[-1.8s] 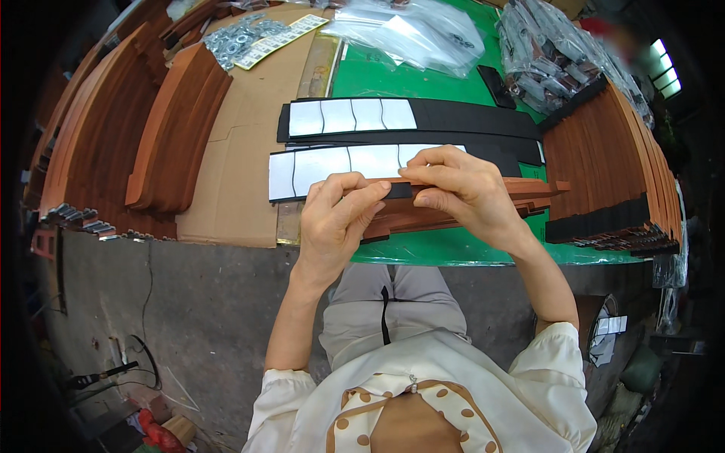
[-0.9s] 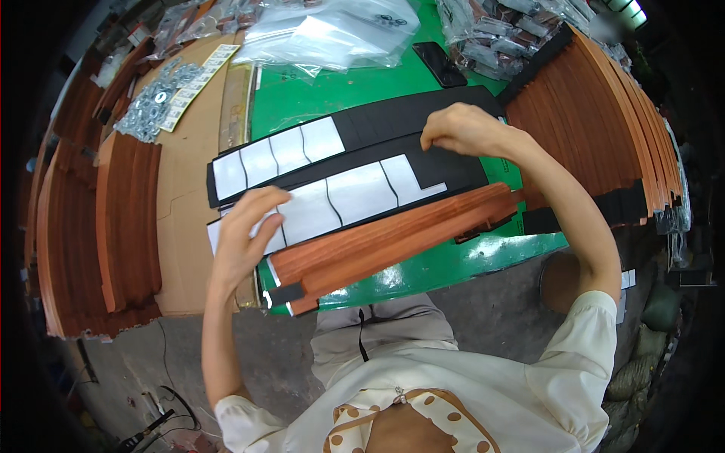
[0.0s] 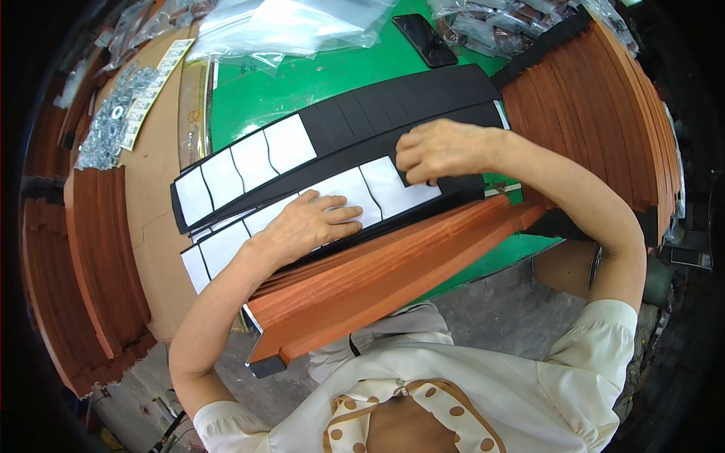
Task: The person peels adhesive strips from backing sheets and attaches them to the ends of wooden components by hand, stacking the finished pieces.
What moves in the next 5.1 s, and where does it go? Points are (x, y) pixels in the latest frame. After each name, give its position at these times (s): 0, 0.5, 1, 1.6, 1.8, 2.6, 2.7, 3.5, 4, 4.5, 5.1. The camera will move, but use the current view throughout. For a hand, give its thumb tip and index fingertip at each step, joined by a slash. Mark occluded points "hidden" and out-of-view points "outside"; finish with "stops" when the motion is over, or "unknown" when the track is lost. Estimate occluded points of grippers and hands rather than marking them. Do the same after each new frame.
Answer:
curved wooden piece: (402, 285) (402, 285) (402, 285) (402, 285) (397, 274) (386, 251) (387, 250) (388, 251) (389, 252) (392, 254) (398, 258)
black adhesive strip: (408, 177) (452, 181) (471, 324) (509, 292) (531, 230) (509, 200) (510, 200) (508, 200) (508, 201) (517, 201) (516, 196)
left hand: (333, 233)/(352, 226) (299, 245)/(292, 221) (436, 334)/(458, 350) (490, 311)/(506, 295) (504, 270)/(508, 229) (494, 219)/(493, 205) (494, 219)/(493, 205) (494, 219)/(495, 205) (498, 219)/(496, 204) (501, 219)/(497, 205) (501, 218)/(516, 207)
right hand: (430, 182)/(426, 176) (482, 189)/(490, 175) (515, 328)/(495, 300) (514, 289)/(526, 285) (538, 240)/(548, 230) (524, 208)/(525, 195) (523, 207)/(524, 195) (523, 205)/(523, 194) (523, 206)/(523, 194) (535, 200)/(531, 183) (527, 188)/(521, 177)

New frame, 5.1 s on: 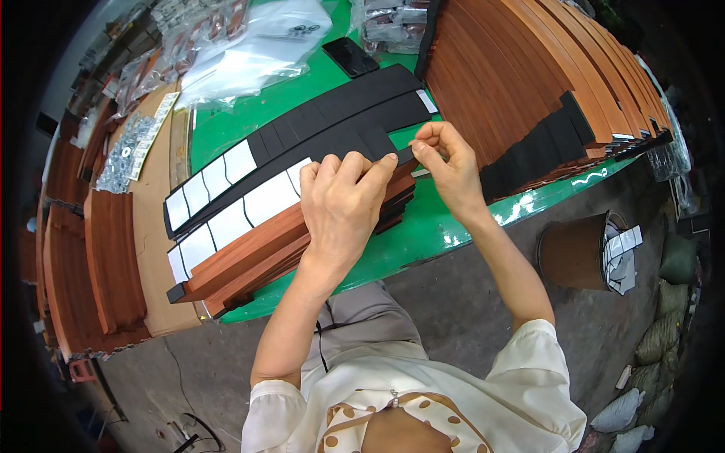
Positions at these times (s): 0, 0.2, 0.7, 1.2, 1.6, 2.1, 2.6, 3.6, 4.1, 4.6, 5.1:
curved wooden piece: (292, 226) (285, 228) (302, 215) (277, 241) (293, 241) (306, 247) (313, 265) hidden hidden hidden hidden
stack of curved wooden pieces: (292, 257) (292, 257) (292, 257) (292, 257) (292, 248) (305, 244) (313, 261) (303, 253) (308, 257) (304, 262) (311, 266)
black adhesive strip: (403, 155) (402, 154) (425, 142) (424, 173) hidden hidden hidden hidden hidden hidden hidden
left hand: (383, 176)/(388, 159) (375, 177)/(384, 160) (225, 301)/(211, 292) (205, 308)/(199, 296) (192, 292)/(214, 277) (196, 269)/(236, 269) (200, 276)/(240, 283) (194, 299)/(207, 270) (205, 312)/(209, 282) (206, 304)/(215, 275) (217, 295)/(225, 268)
right hand: (413, 144)/(412, 137) (409, 140)/(412, 129) (438, 125)/(426, 135) (437, 161)/(430, 146) (425, 150)/(412, 162) (408, 147)/(395, 188) (396, 162)/(391, 202) (415, 183)/(386, 175) (421, 194)/(388, 173) (422, 190)/(398, 176) (441, 189)/(413, 175)

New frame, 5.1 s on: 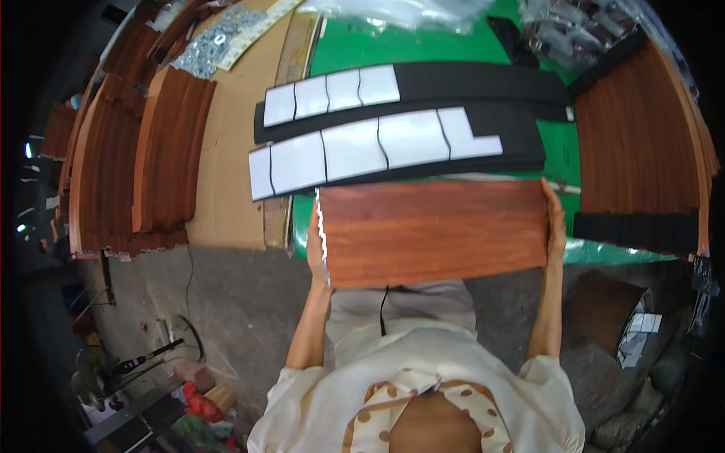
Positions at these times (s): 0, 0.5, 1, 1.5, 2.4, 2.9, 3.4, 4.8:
stack of curved wooden pieces: (434, 231) (440, 226) (423, 221) (437, 214) (408, 74) (401, 48) (404, 37) (397, 13)
left hand: (305, 224)/(319, 195) (293, 216)/(312, 189) (311, 200)/(336, 173) (320, 194)/(339, 168) (272, 64)/(300, 66) (304, 49)/(317, 57) (297, 49)/(307, 56) (248, 179)/(274, 170)
right hand: (569, 211)/(545, 184) (584, 216)/(560, 181) unknown

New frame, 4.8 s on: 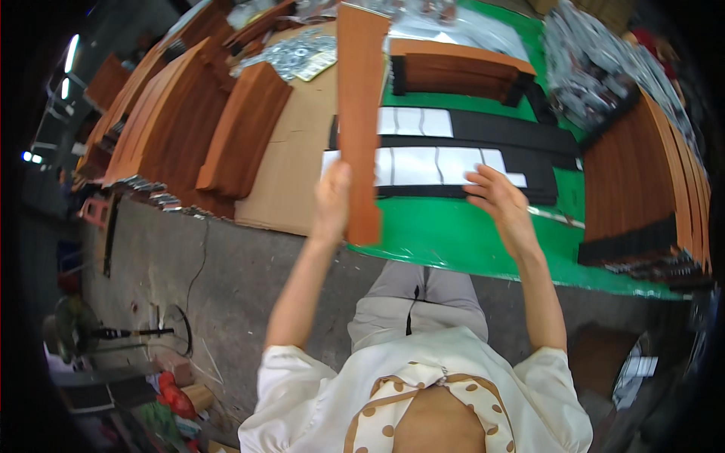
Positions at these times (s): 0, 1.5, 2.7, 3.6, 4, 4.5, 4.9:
curved wooden piece: (360, 125) (468, 224) (468, 224) (468, 224) (468, 224) (468, 224) (482, 229)
black adhesive strip: hidden (456, 137) (455, 140) (446, 210) (428, 249) (422, 229) (413, 222)
left hand: (345, 164)/(360, 166) (439, 164)/(438, 143) (441, 166)/(435, 145) (432, 219)/(435, 203) (416, 257)/(420, 244) (395, 226)/(388, 196) (401, 233)/(399, 216)
right hand: (491, 182)/(480, 171) (469, 142)/(457, 139) (467, 142)/(454, 141) (459, 208)/(454, 215) (453, 250)/(453, 227) (429, 242)/(429, 226) (422, 232)/(422, 217)

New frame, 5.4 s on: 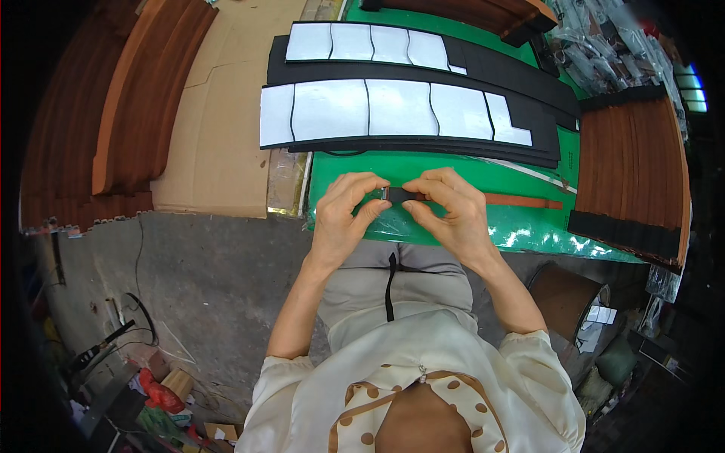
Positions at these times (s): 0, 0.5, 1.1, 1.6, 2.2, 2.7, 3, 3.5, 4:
curved wooden piece: (489, 199) (489, 199) (488, 199) (482, 196) (486, 197) (486, 197) (486, 197) (486, 197) (454, 192)
black adhesive strip: hidden hidden hidden hidden (522, 130) (502, 124) (520, 118) (546, 223) (548, 202)

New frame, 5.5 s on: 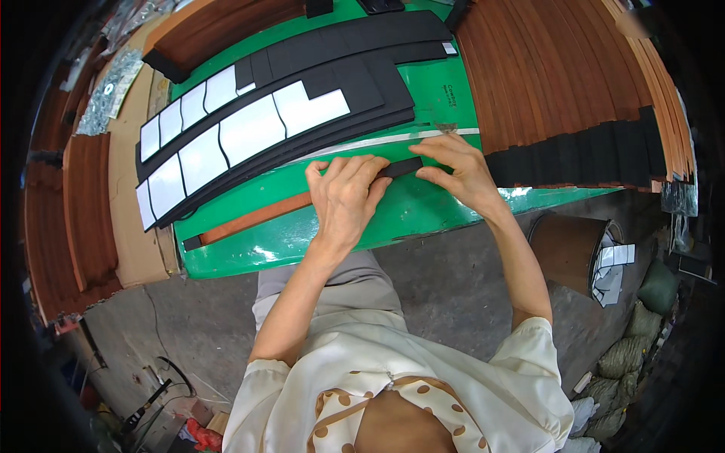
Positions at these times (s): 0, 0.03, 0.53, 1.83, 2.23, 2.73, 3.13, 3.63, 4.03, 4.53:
curved wooden piece: (300, 203) (301, 203) (302, 197) (294, 191) (268, 200) stops
curved wooden piece: hidden hidden hidden (63, 230) (69, 219) (79, 209) (207, 154) (276, 207) (282, 211) (282, 211)
black adhesive strip: hidden hidden hidden hidden hidden hidden hidden (234, 87) (241, 83) (247, 72)
left hand: (385, 179)/(383, 164) (385, 180)/(383, 165) (383, 176)/(385, 160) (211, 250)/(206, 240) (89, 234)/(74, 231) (95, 230)/(112, 217) (235, 244)/(228, 221) (215, 244)/(196, 219) (238, 139)/(234, 116) (260, 125)/(252, 103)
right hand: (417, 174)/(412, 152) (418, 175)/(413, 153) (415, 170)/(413, 152) (439, 165)/(435, 156) (454, 160)/(449, 153) (295, 173)/(286, 156) (281, 197)/(277, 166) (321, 195)/(307, 173) (265, 84)/(260, 78) (264, 70)/(264, 68)

